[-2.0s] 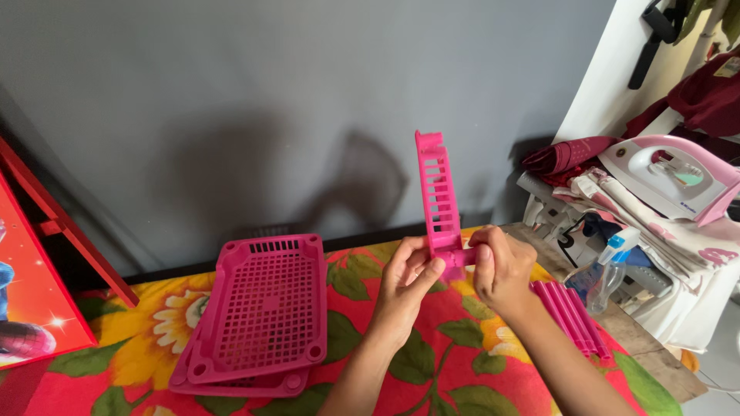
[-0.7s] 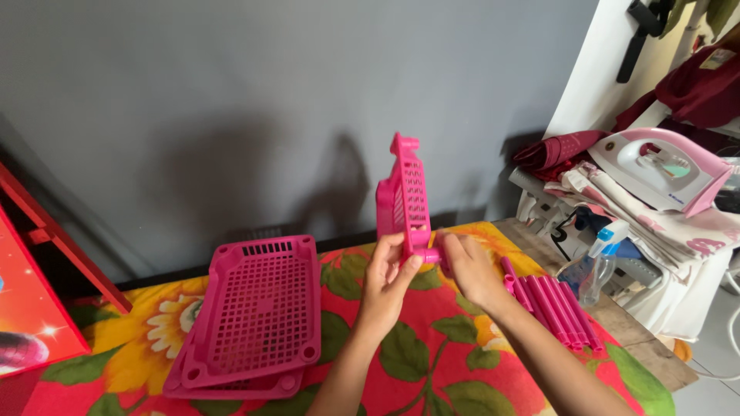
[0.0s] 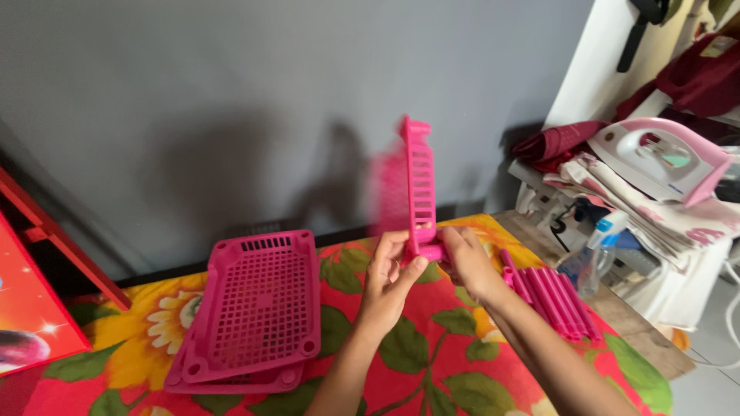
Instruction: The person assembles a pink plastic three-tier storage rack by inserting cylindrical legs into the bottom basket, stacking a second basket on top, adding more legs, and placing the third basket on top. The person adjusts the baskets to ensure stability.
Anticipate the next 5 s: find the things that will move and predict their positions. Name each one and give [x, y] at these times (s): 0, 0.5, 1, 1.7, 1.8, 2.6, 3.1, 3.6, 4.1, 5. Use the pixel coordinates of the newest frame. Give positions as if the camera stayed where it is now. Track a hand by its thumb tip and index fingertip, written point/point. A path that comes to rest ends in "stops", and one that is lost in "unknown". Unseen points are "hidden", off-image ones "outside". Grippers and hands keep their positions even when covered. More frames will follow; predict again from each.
pink plastic basket tray: [410, 194] [413, 207] [405, 214] [406, 209] [407, 210] [407, 204] [397, 194] [422, 192] [406, 198] [386, 190]
pink plastic foot: [439, 251] [442, 272] [446, 274] [452, 276] [453, 277] hidden hidden [459, 284] [460, 288] hidden
pink plastic foot: hidden hidden hidden [498, 291] [504, 287] [452, 247] [442, 250] [460, 255] [450, 257] [437, 270]
left hand: [424, 258]/[416, 237] [394, 243]/[391, 208] [379, 234]/[394, 223] [386, 236]/[398, 225] [387, 236]/[399, 224] [402, 243]/[411, 225] [408, 244]/[416, 225] [421, 252]/[426, 227] [413, 249]/[420, 231] [428, 273]/[419, 247]
right hand: [440, 232]/[437, 259] [451, 251]/[450, 261] [441, 278]/[448, 278] [508, 304]/[506, 279] [506, 298]/[505, 281] [448, 256]/[451, 237] [436, 254]/[443, 239] [477, 236]/[461, 244] [468, 232]/[454, 242] [433, 251]/[428, 270]

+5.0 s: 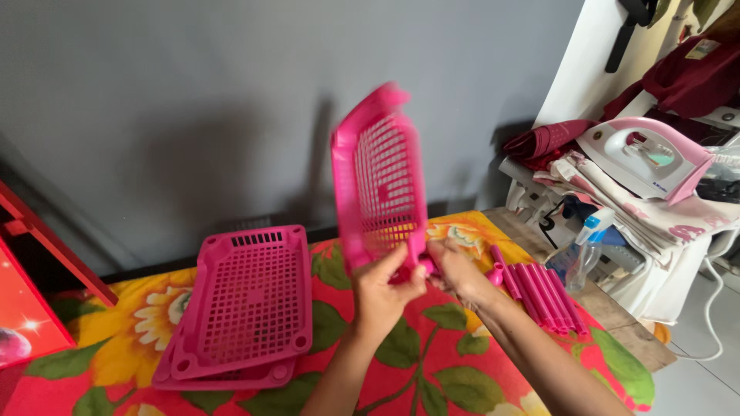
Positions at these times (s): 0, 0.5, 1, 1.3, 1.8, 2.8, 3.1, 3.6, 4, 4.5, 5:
pink plastic basket tray: [380, 185] [411, 183] [375, 222] [381, 226] [377, 234] [392, 215] [401, 207] [409, 224] [391, 218] [392, 230] [390, 211]
pink plastic foot: [430, 265] [432, 269] [420, 305] [422, 308] [436, 304] [430, 289] [429, 277] [435, 309] hidden hidden hidden
pink plastic foot: [477, 279] [477, 279] [477, 279] [477, 279] [462, 279] [437, 236] [443, 248] [444, 253] [417, 268] [417, 267] [427, 264]
left hand: [423, 266]/[414, 241] [416, 259]/[415, 242] [348, 222]/[357, 206] [331, 214]/[368, 211] [350, 222]/[369, 219] [390, 236]/[402, 223] [401, 240]/[411, 221] [398, 243]/[415, 238] [392, 256]/[400, 234] stops
right hand: [427, 246]/[422, 265] [440, 250]/[430, 267] [426, 285]/[427, 289] [428, 292]/[432, 294] [456, 292]/[451, 281] [441, 251]/[441, 216] [446, 261]/[448, 227] [445, 261]/[449, 233] [438, 245]/[434, 259] [437, 243]/[431, 255] [445, 232]/[431, 249]

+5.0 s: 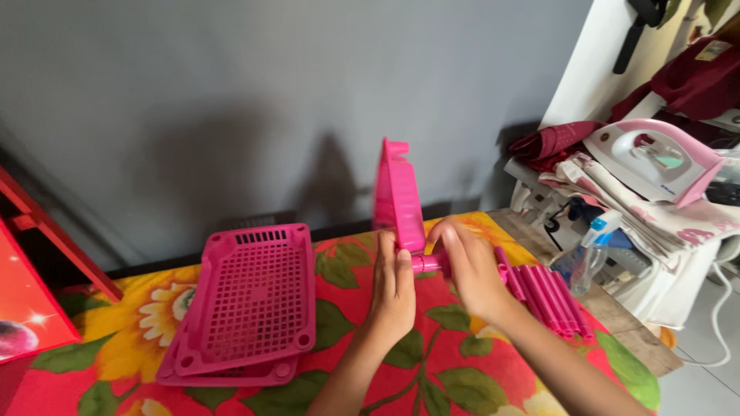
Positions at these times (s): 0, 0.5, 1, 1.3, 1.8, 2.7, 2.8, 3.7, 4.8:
pink plastic basket tray: [398, 208] [387, 210] [391, 209] [394, 213] [380, 212] [394, 249] [394, 251] [405, 251] [409, 255]
pink plastic foot: [439, 262] [426, 267] [423, 265] [422, 267] [419, 263] [431, 322] [430, 324] [439, 324] [435, 338]
pink plastic foot: [503, 274] [503, 274] [503, 274] [503, 274] [503, 274] hidden hidden [470, 233] [444, 251]
left hand: [401, 250]/[407, 237] [405, 259]/[408, 241] [399, 251]/[408, 239] [399, 259]/[397, 228] [398, 251]/[405, 235] [373, 227]/[389, 226] [373, 228]/[392, 233] [392, 234]/[412, 229] [402, 245]/[412, 232]
right hand: [453, 231]/[439, 248] [437, 234]/[439, 252] [433, 243]/[433, 240] [436, 238]/[436, 247] [428, 232]/[432, 246] [468, 275]/[473, 261] [489, 262]/[488, 240] [464, 237]/[478, 217] [443, 255]/[444, 233]

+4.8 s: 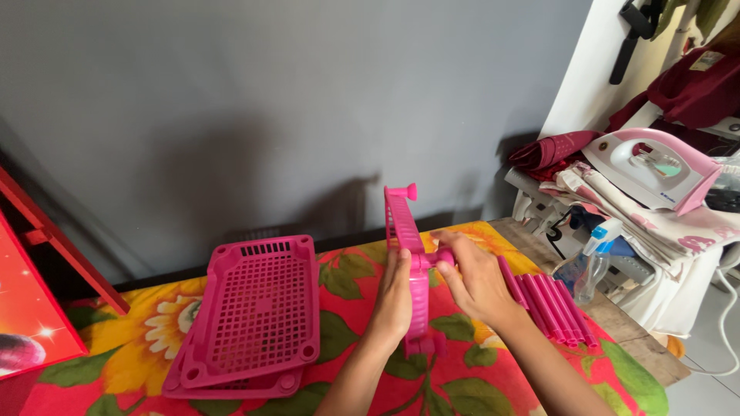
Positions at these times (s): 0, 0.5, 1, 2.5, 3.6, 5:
pink plastic basket tray: [408, 263] [395, 243] [416, 244] [430, 219] [394, 233] [426, 273]
pink plastic foot: [409, 192] [405, 191] [432, 176] [504, 179] [424, 310] [491, 309]
pink plastic foot: [435, 344] [434, 343] [433, 341] [360, 256] hidden hidden
pink plastic foot: [442, 258] [437, 270] [437, 265] [438, 298] hidden [375, 316]
left hand: [401, 253]/[411, 241] [415, 265]/[417, 264] [410, 255]/[429, 251] [425, 285]/[420, 268] [348, 254]/[326, 243] [355, 281]/[357, 259]
right hand: [441, 262]/[441, 241] [452, 249]/[441, 265] [449, 253]/[450, 260] [524, 211]/[483, 213] [507, 230]/[530, 220] [516, 257]/[519, 257]

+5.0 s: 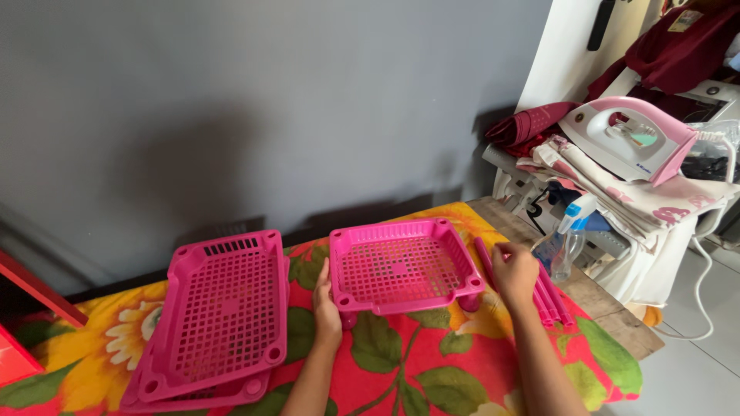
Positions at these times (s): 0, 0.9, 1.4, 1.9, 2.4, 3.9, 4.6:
pink cylindrical leg tube: hidden [485, 242] [478, 246] [480, 248] [477, 248] [478, 268] [478, 268]
pink cylindrical leg tube: hidden hidden hidden hidden hidden [526, 245] [354, 266]
right hand: [494, 246]/[497, 245] [485, 240]/[483, 227] [477, 256]/[472, 238] [472, 253]/[471, 244] [476, 254]/[482, 246] [517, 264]/[517, 250] [343, 288]/[338, 275]

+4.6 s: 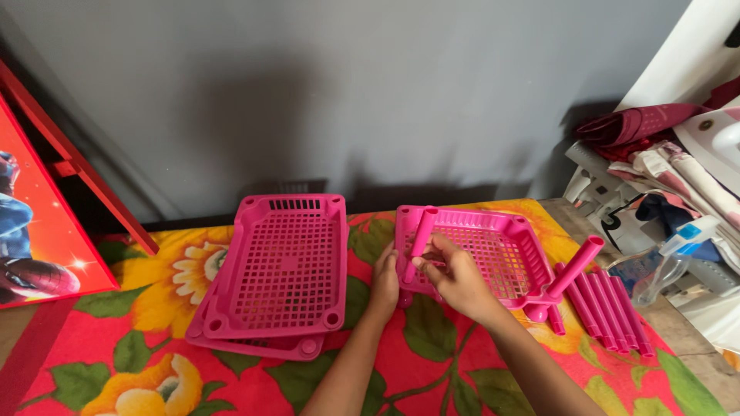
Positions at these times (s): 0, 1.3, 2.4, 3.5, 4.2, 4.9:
pink plastic foot: [535, 312] [536, 313] [541, 326] [537, 331] stops
pink cylindrical leg tube: [420, 243] [411, 255] [397, 251] stops
right hand: [418, 263]/[414, 248] [409, 267]/[405, 251] [588, 270]/[596, 271] [554, 209]/[560, 200] [544, 211]/[548, 207] [542, 208]/[554, 189]

